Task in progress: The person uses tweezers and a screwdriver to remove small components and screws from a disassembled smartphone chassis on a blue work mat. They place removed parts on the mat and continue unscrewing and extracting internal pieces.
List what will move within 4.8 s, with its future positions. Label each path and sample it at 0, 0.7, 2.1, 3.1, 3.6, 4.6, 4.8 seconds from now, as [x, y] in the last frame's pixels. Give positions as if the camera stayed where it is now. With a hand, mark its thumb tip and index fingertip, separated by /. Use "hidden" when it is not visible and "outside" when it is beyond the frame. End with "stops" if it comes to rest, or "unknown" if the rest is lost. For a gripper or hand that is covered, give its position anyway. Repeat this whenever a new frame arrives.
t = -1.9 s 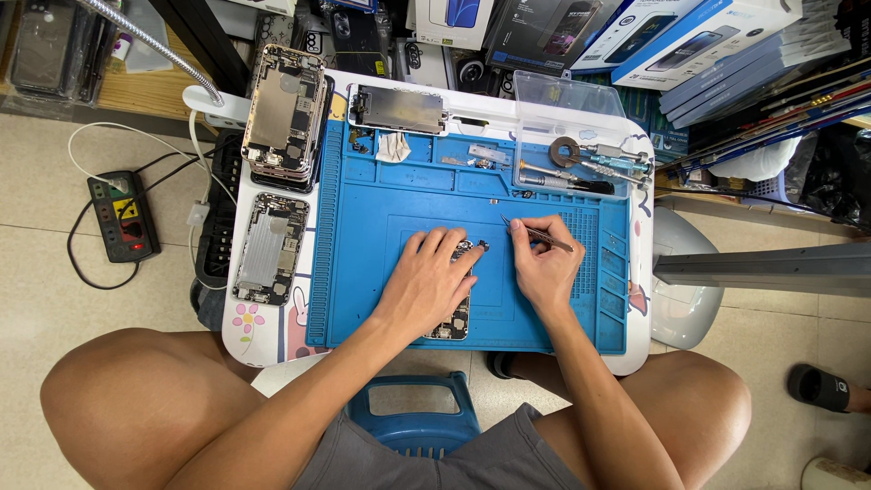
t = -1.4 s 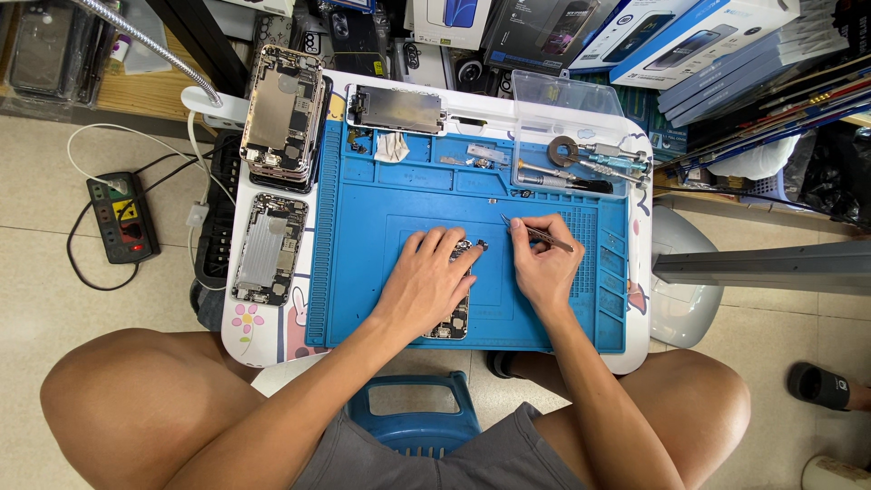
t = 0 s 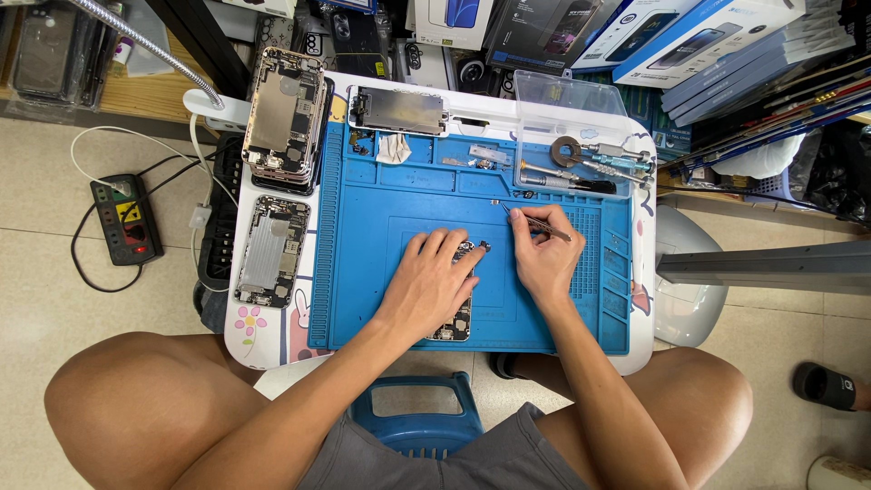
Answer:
metal tweezers: [542, 226] [542, 226] [530, 250] [540, 220] [545, 224] [554, 219] [552, 220]
small black phone component: [485, 246] [485, 246] [487, 246] [495, 214] stops
left hand: [474, 278]/[478, 254] [474, 279]/[478, 254] [475, 279]/[480, 262] [475, 281]/[479, 262] [474, 279]/[478, 261] [476, 278]/[485, 250] [473, 260]/[475, 229]
right hand: [517, 211]/[520, 215] [517, 211]/[520, 215] [502, 252]/[503, 242] [513, 218]/[513, 209] [516, 220]/[518, 214] [525, 209]/[528, 213] [525, 210]/[526, 212]

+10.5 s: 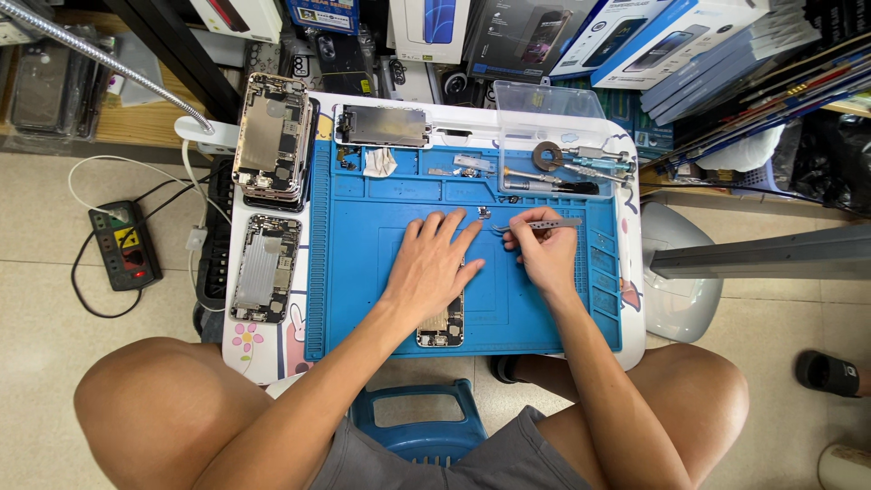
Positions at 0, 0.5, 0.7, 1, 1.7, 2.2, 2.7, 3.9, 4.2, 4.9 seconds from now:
metal tweezers: [539, 225] [542, 265] [531, 269] stops
open smartphone chassis: [444, 314] [444, 314] [441, 305] [447, 310] [461, 309] [463, 306] [474, 304] stops
left hand: [480, 260]/[479, 227] [452, 287]/[445, 246] [448, 291]/[442, 251] [455, 299]/[445, 248] [476, 290]/[474, 259] [472, 273]/[479, 253] [477, 271]/[480, 251] [461, 287]/[452, 285] [457, 292]/[456, 282] [450, 290]/[454, 283]
right hand: [513, 220]/[514, 221] [527, 248]/[523, 241] [514, 267]/[516, 241] [515, 277]/[509, 251] [517, 279]/[509, 251] [516, 280]/[509, 251] [525, 276]/[515, 253] [623, 167]/[622, 165] [639, 160]/[638, 164] [618, 161]/[621, 166]

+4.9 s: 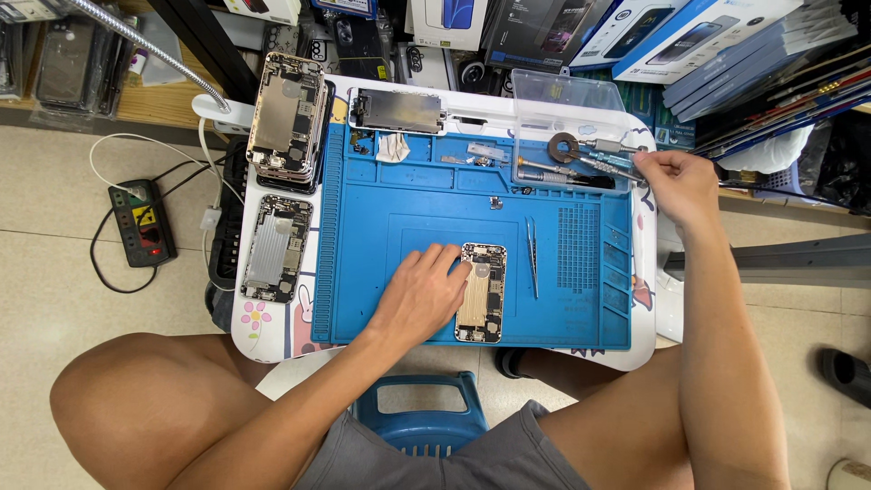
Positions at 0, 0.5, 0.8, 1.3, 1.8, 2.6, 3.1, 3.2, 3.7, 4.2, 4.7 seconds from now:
blue precision screwdriver: [616, 161] [639, 143] [602, 217] [574, 229] [557, 237] [516, 241] [516, 239] [515, 240] [506, 236] [510, 238] [513, 234]
left hand: [458, 278]/[462, 272] [461, 287]/[472, 252] [462, 284]/[473, 250] [467, 288]/[473, 262] [496, 291]/[488, 264] [501, 304]/[489, 259] stops
right hand: [637, 155]/[640, 161] [685, 128]/[672, 142] [603, 201]/[615, 210] [552, 224]/[559, 229] [530, 233]/[525, 236] [498, 238]/[503, 248] [499, 236]/[503, 247] [500, 236]/[502, 246] [492, 240]/[500, 242] [496, 237]/[512, 232] [508, 225]/[508, 227]

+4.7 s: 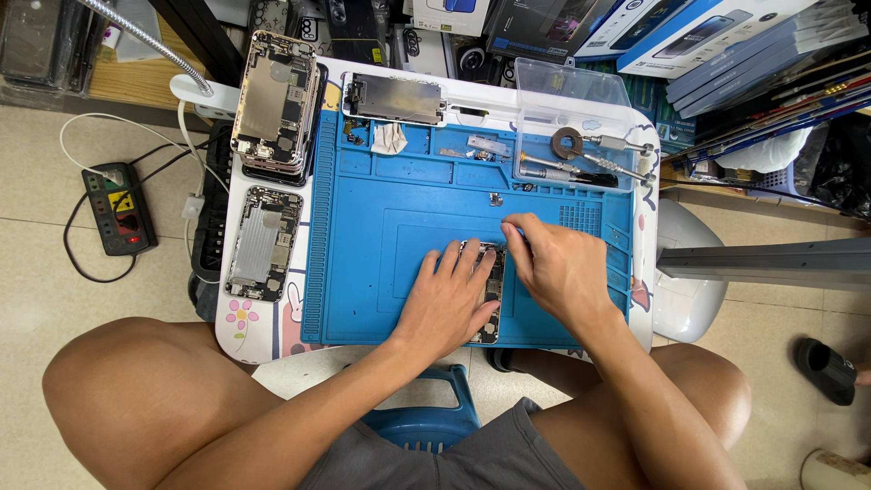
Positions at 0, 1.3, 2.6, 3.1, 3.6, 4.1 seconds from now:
right hand: [512, 225]/[511, 227] [504, 234]/[499, 220] [505, 247]/[502, 234] [500, 244]/[498, 230] [509, 239]/[510, 227] [508, 246]/[504, 230]

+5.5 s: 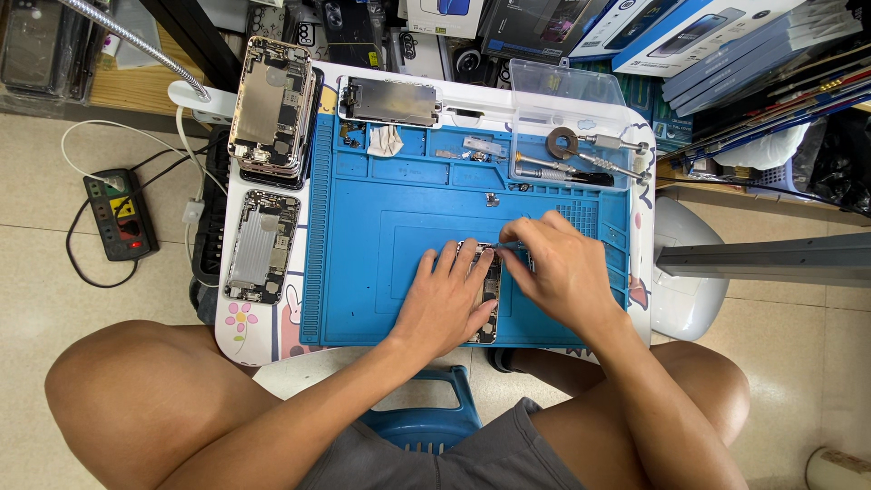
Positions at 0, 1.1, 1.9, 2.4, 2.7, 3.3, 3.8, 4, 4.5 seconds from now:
blue precision screwdriver: [513, 245] [513, 246] [530, 241] [548, 226] [530, 236] [503, 231] hidden hidden hidden
right hand: [505, 253]/[505, 243] [507, 252]/[503, 239] [513, 244]/[515, 228] [532, 223]/[534, 213] [526, 235]/[513, 224] [499, 230]/[497, 227] [495, 230]/[487, 228] stops

